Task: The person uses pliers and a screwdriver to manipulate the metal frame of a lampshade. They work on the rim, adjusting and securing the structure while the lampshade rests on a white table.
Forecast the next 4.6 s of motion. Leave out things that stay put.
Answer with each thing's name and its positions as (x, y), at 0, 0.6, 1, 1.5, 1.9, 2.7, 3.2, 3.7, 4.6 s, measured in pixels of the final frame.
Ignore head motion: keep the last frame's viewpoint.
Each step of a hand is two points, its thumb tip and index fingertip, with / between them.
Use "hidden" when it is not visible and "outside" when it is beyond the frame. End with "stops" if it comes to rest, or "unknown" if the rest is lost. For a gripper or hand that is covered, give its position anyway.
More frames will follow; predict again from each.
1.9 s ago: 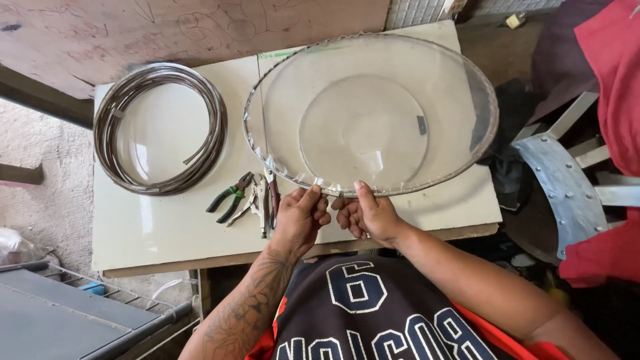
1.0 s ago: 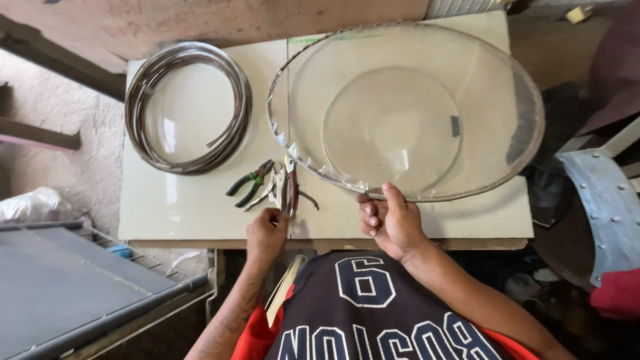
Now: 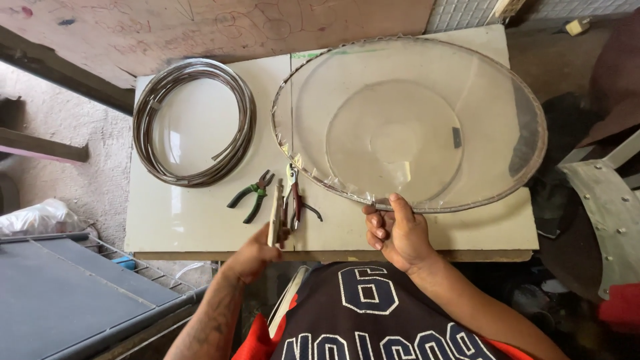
translucent lampshade with metal rim: (409, 124) (407, 124) (408, 124) (409, 125) (408, 124) (414, 125) (419, 131) stops
silver locking pliers: (275, 215) (337, 246) (340, 245) (342, 244) (346, 244) (349, 248) (369, 249) (376, 251) (376, 250)
left hand: (282, 262)/(289, 229) (326, 296)/(347, 247) (329, 295)/(345, 263) (323, 288)/(345, 260) (327, 292)/(337, 275) (342, 293)/(349, 278) (373, 290)/(372, 279) (380, 288)/(380, 284) (378, 286)/(377, 284)
right hand: (393, 194)/(364, 209) (389, 192)/(363, 212) (386, 193)/(363, 212) (386, 194)/(369, 213) (384, 194)/(365, 213) (373, 234)/(364, 248) (357, 328)/(362, 335) (350, 330)/(363, 341) (356, 324)/(356, 338)

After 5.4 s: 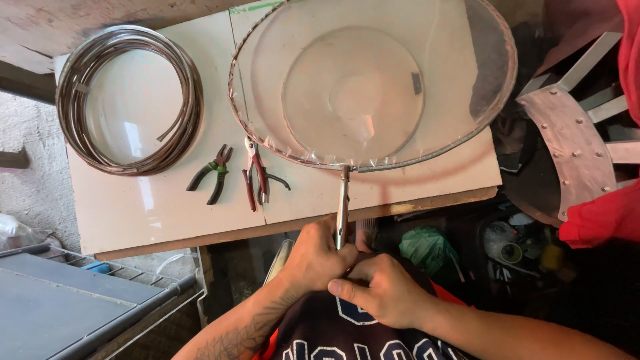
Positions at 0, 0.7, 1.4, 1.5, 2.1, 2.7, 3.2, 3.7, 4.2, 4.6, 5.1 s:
translucent lampshade with metal rim: (373, 76) (372, 75) (368, 80) (369, 79) (395, 84) (362, 92) (354, 90) (345, 93) (349, 83) (351, 79) (340, 84)
silver locking pliers: (342, 210) (347, 214) (349, 220) (349, 221) (423, 225) (437, 200) (444, 213) stops
red-handled slip-joint pliers: (255, 172) (255, 172) (255, 172) (255, 172) (255, 172) (255, 172) (255, 172) (255, 172) (255, 172) (255, 172) (210, 178)
small black nippers: (272, 180) (272, 180) (272, 180) (272, 180) (272, 180) (256, 194) (249, 193) (239, 191) (257, 197) (255, 190) (255, 190)
left hand: (355, 244)/(352, 249) (349, 246)/(351, 249) (358, 246)/(346, 251) (360, 246)/(359, 246) (314, 216)/(304, 204) (248, 194)/(249, 190) (265, 195)/(259, 186) (277, 160)/(275, 162) (251, 183)/(246, 181) (224, 192)/(199, 166) (241, 189)/(230, 184)
right hand: (331, 288)/(363, 301) (330, 288)/(364, 299) (342, 239)/(338, 240) (346, 239)/(342, 236) (408, 235)/(417, 239) (430, 199)/(437, 190) (391, 203)/(395, 199) (378, 194)/(385, 185) (376, 179)/(381, 167) (369, 174)/(380, 158) (354, 172)/(362, 166)

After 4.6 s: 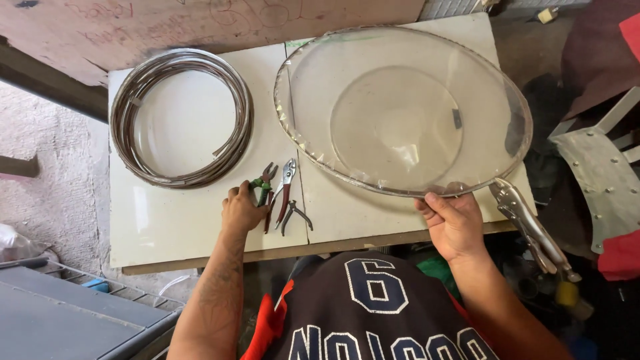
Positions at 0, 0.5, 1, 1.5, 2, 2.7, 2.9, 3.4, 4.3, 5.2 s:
red-handled slip-joint pliers: (281, 194) (283, 190) (284, 192) (274, 209) (370, 239) (393, 242) (391, 232) (413, 235) (409, 231) (346, 234)
left hand: (270, 210)/(246, 183) (286, 209)/(275, 203) (288, 191)/(278, 191) (270, 207)/(268, 198) (361, 278)/(367, 230) (379, 289)/(393, 264) (389, 275)/(394, 255) (399, 254)/(385, 234) (430, 260)/(387, 237) (355, 257)/(361, 255)
right hand: (429, 198)/(440, 184) (421, 194)/(426, 190) (422, 191)/(422, 187) (434, 205)/(429, 190) (419, 192)/(435, 201) (412, 194)/(416, 201) (426, 190)/(425, 198) (417, 201)/(412, 201) (402, 195)/(405, 212) (420, 189)/(428, 193)

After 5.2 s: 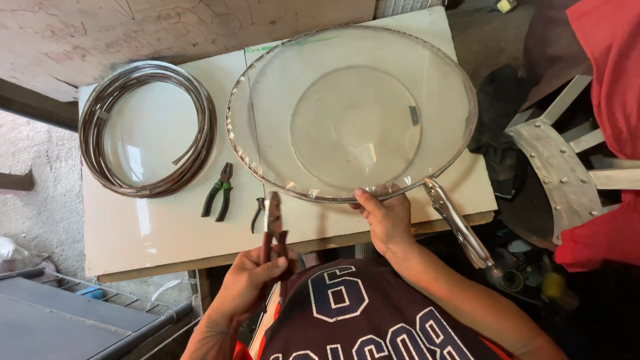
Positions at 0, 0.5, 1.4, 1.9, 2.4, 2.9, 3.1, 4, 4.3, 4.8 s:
red-handled slip-joint pliers: (274, 240) (318, 243) (327, 248) (325, 243) (330, 236) (328, 244) (326, 246) (343, 238) (344, 238) (345, 243)
left hand: (287, 262)/(297, 259) (312, 287)/(332, 256) (331, 289)/(342, 265) (330, 286)/(341, 263) (325, 288)/(340, 269) (323, 280)/(339, 265) (324, 276)/(337, 266) (332, 278)/(347, 262) stops
right hand: (358, 191)/(365, 195) (349, 180)/(364, 186) (347, 181)/(363, 188) (344, 185)/(356, 193) (349, 176)/(367, 185) (352, 190)/(351, 200) (352, 196)/(349, 215) (352, 202)/(352, 213) (353, 200)/(354, 210) (357, 202)/(360, 215)

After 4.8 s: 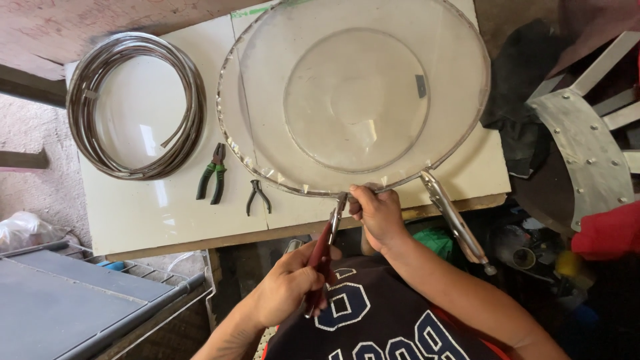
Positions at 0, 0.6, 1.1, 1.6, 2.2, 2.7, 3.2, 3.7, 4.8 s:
red-handled slip-joint pliers: (325, 245) (279, 207) (275, 191) stops
green and black pliers: (213, 173) (213, 173) (214, 170) (206, 191) (313, 243) (324, 239) (329, 236) (335, 238) (336, 239)
left hand: (317, 280)/(338, 260) (292, 224)/(285, 216) (220, 177)/(203, 169) (212, 194)/(216, 196) (304, 284)/(316, 281) (323, 264)/(338, 260) (326, 260)/(344, 257) (334, 250)/(345, 260) (346, 245)/(343, 257)
right hand: (352, 188)/(354, 203) (363, 184)/(367, 195) (362, 184)/(364, 195) (357, 184)/(358, 198) (351, 187)/(349, 201) (353, 189)/(354, 202) (352, 189)/(352, 201) (353, 190)/(354, 201) (356, 222)/(361, 234)

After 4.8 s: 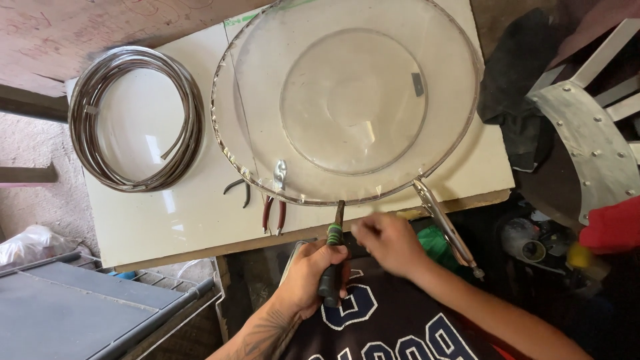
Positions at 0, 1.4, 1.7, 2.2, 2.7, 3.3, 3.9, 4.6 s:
translucent lampshade with metal rim: (347, 98) (329, 88) (320, 84) (302, 83) (295, 84) (291, 91) (304, 99) (316, 93)
red-handled slip-joint pliers: (275, 198) (275, 198) (275, 198) (275, 198) (275, 198) (275, 198) (276, 195) (276, 248)
green and black pliers: (334, 245) (362, 231) (372, 235) (363, 226) (354, 221) (342, 231) (346, 242) (339, 237)
left hand: (344, 250)/(341, 262) (343, 195)/(349, 215) (349, 186)/(353, 205) (347, 180)/(349, 203) (344, 181)/(344, 194) (318, 206)/(316, 216) (293, 209)/(259, 191) (281, 257)/(274, 260)
right hand: (354, 226)/(361, 237) (352, 284)/(360, 285) (370, 275)/(364, 296) (365, 271)/(373, 290) (364, 254)/(377, 237) (339, 259)/(347, 255) (342, 264)/(349, 262) (328, 266)/(337, 266)

